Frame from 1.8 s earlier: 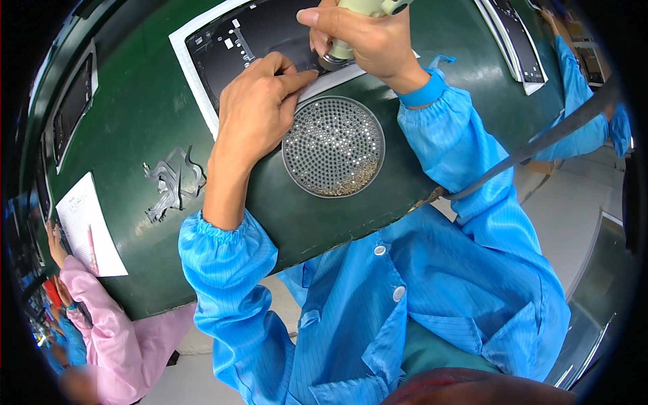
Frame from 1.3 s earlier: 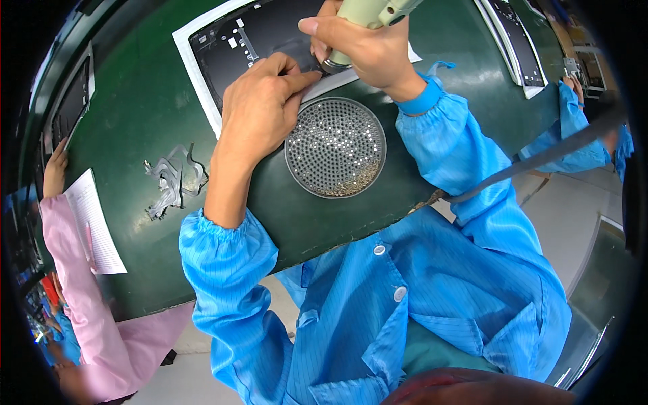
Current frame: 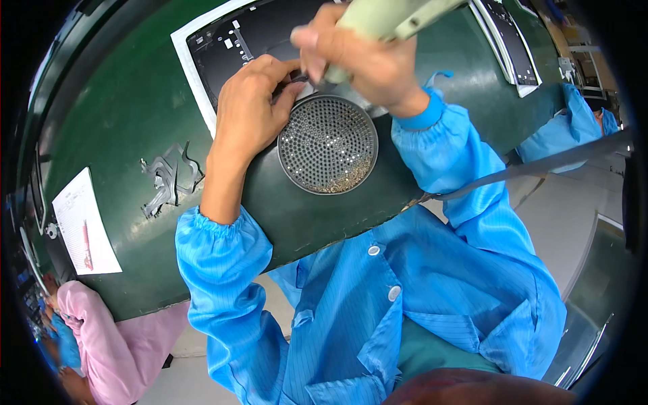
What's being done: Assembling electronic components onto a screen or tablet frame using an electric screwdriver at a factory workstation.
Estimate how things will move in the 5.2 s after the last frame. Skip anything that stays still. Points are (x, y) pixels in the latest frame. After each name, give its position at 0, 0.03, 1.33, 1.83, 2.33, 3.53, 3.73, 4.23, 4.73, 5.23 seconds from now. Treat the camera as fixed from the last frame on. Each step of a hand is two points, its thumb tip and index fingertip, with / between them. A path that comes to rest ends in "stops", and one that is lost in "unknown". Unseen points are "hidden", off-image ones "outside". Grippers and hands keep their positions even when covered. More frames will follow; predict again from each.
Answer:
pale green electric screwdriver: (380, 22) (375, 17) (339, 9) (479, 20) (480, 25) (440, 10) (434, 10) (420, 2) outside outside
left hand: (293, 90)/(296, 77) (295, 90)/(296, 74) (298, 87)/(299, 68) (304, 89)/(301, 75) (474, 371)/(502, 360) (96, 56)/(83, 67) (117, 110)/(107, 113) (173, 187)/(165, 191) (185, 188)/(181, 180) (163, 181)/(153, 154)
right hand: (297, 38)/outside (297, 28)/outside (278, 28)/outside (418, 18)/outside (433, 18)/outside (418, 22)/outside (412, 20)/(428, 6) (422, 13)/outside (442, 17)/outside (438, 29)/(450, 13)

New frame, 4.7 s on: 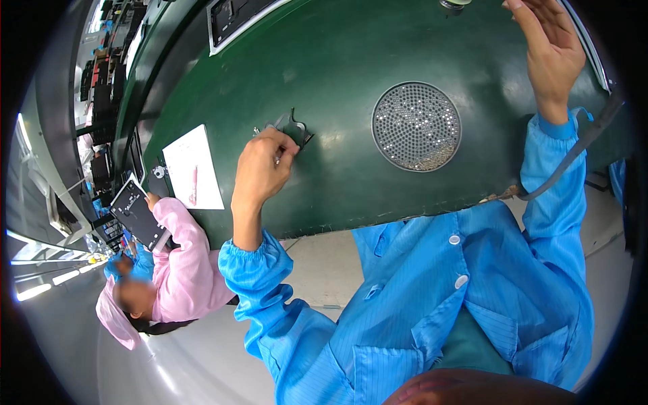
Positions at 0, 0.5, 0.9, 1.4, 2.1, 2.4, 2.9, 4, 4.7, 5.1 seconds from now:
black tablet frame on white sheet: outside outside outside outside outside outside outside (392, 5) stops
dark bent flex cable: hidden hidden (241, 107) (371, 30) (441, 59) (438, 32) outside (383, 11) stops
left hand: (294, 148)/(291, 141) (275, 140)/(267, 117) (238, 129)/(237, 115) (364, 62)/(358, 39) (290, 95)/(288, 84) outside outside (397, 49)/(395, 40) (390, 52)/(401, 45) (395, 49)/(408, 41)
right hand: (513, 3)/outside (511, 16)/outside (491, 30)/(493, 14) (429, 77)/(412, 66) (437, 94)/(425, 66) (429, 92)/(437, 76) (437, 58)/(435, 57) (419, 42)/(416, 37) (433, 54)/(407, 44) (504, 325)/(477, 322)

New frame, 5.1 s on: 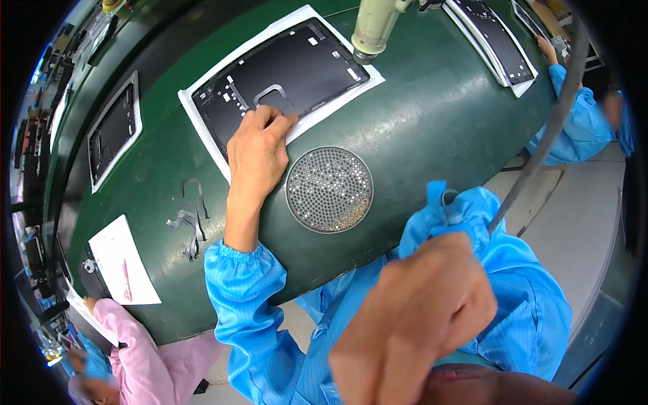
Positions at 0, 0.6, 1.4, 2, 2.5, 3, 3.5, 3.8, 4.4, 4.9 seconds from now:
pale green electric screwdriver: (377, 24) (392, 47) (368, 114) (412, 85) (323, 71) (325, 91) (401, 133) (395, 121) (344, 82) (305, 73)
dark bent flex cable: (273, 89) (277, 93) (271, 112) stops
left hand: (287, 129)/(299, 117) (288, 135)/(299, 123) (293, 149)/(314, 129) (302, 155)/(320, 136) (297, 153)/(315, 134) (300, 150)/(318, 133) (300, 147)/(314, 131) (299, 150)/(315, 132) (305, 147)/(300, 131) (305, 144)/(300, 129)
right hand: (441, 393)/(412, 400) (352, 25)/outside (294, 179)/(291, 142) (293, 98)/(289, 39) (268, 84)/(273, 51) (275, 94)/(275, 56) (304, 158)/(291, 107) (303, 170)/(296, 119) (270, 101)/(266, 53) (254, 99)/(249, 64)

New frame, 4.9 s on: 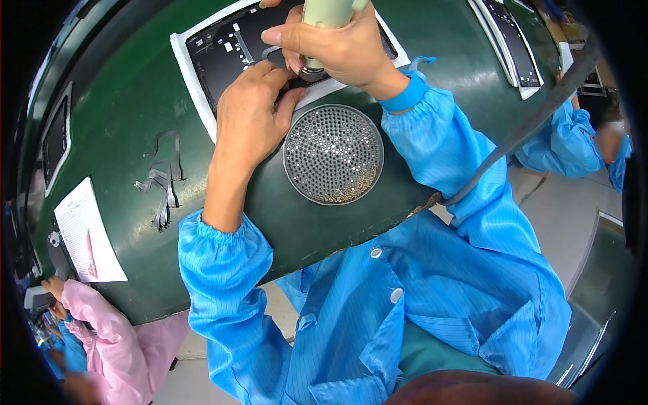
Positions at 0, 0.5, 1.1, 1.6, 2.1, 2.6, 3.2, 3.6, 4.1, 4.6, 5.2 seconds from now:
pale green electric screwdriver: (326, 20) (330, 25) outside (457, 11) (449, 10) (439, 27) (379, 2) stops
black tablet frame on white sheet: (275, 43) (275, 43) (275, 43) (282, 41) outside stops
black tablet frame on white sheet: hidden hidden hidden hidden hidden hidden hidden hidden outside outside (387, 0)
dark bent flex cable: (270, 51) hidden hidden (295, 33) hidden hidden hidden hidden hidden hidden hidden
dark bent flex cable: hidden hidden hidden hidden hidden hidden (165, 95) (344, 64) (395, 45) (404, 25) (406, 36)
left hand: (301, 93)/(297, 79) (301, 92)/(292, 84) (283, 93)/(279, 78) (197, 94)/(188, 114) (109, 64)/(85, 73) (166, 167)/(133, 153) (172, 141)/(164, 147) (317, 99)/(308, 94) (286, 5)/outside outside (263, 62)/(267, 49)
right hand: (270, 37)/(269, 8) (273, 51)/(276, 10) (295, 31)/(297, 2) (424, 16)/outside (428, 29)/(434, 7) (406, 26)/(420, 4) (388, 40)/(401, 17) (344, 112)/(337, 83) (378, 88)/(377, 63) (386, 112)/(396, 103) (381, 104)/(394, 104)

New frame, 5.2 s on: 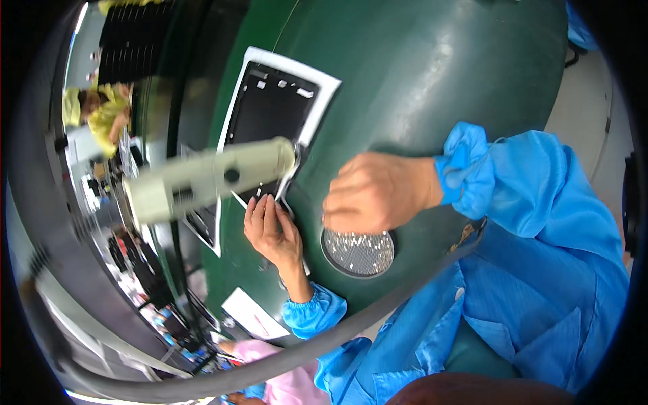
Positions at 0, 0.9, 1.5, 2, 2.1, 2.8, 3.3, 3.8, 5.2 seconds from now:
pale green electric screwdriver: (213, 178) (213, 178) (213, 178) (269, 130) (293, 144) (305, 170) (270, 173) (275, 153) (271, 166)
black tablet frame on white sheet: (269, 124) (280, 167) stops
dark bent flex cable: (294, 187) (277, 165) (280, 170) (283, 176) (283, 177) (283, 179) (281, 187) (281, 186) hidden
left hand: (277, 207)/(271, 198) (316, 170)/(307, 163) (315, 168)/(316, 161) (318, 171)/(317, 163) (319, 172)/(319, 165) (318, 176)/(321, 168) (317, 185)/(318, 173) (317, 184)/(320, 171) (325, 185)/(320, 179)
right hand: (345, 226)/(355, 216) (322, 148)/(318, 149) (322, 144)/(309, 147) (276, 117)/(256, 99) (295, 148)/(269, 124) (309, 207)/(286, 188) (270, 183)/(263, 175) (269, 167)/(259, 156) (266, 195)/(245, 176)

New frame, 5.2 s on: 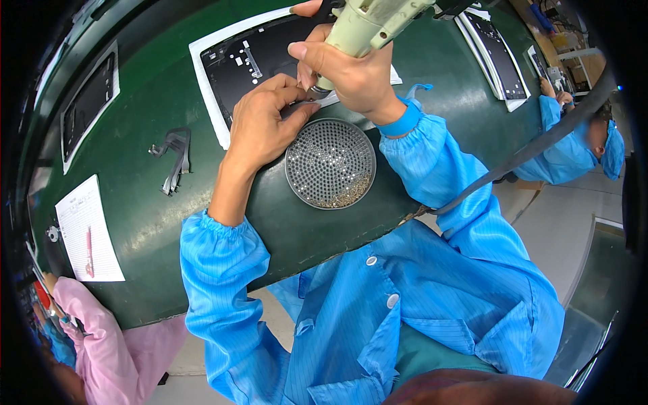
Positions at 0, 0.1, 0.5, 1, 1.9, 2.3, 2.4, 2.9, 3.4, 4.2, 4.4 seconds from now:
pale green electric screwdriver: (362, 30) (364, 32) (353, 28) (341, 29) (340, 32) (340, 32) (340, 31) (335, 31) (389, 17) (408, 34) (409, 30)
black tablet frame on white sheet: (283, 59) (283, 59) (283, 59) (283, 59) (283, 59) (283, 59) (283, 59) (283, 59) (293, 59) outside outside
dark bent flex cable: hidden hidden hidden hidden hidden hidden hidden hidden (304, 58) outside outside
right hand: (295, 49)/(300, 13) (297, 49)/(301, 15) (292, 46)/(294, 13) (287, 47)/(290, 22) (288, 49)/(287, 40) (281, 58)/(284, 31) (282, 57)/(285, 30) (277, 64)/(279, 43) (338, 28)/outside (390, 62)/(391, 37) (387, 60)/(389, 34)

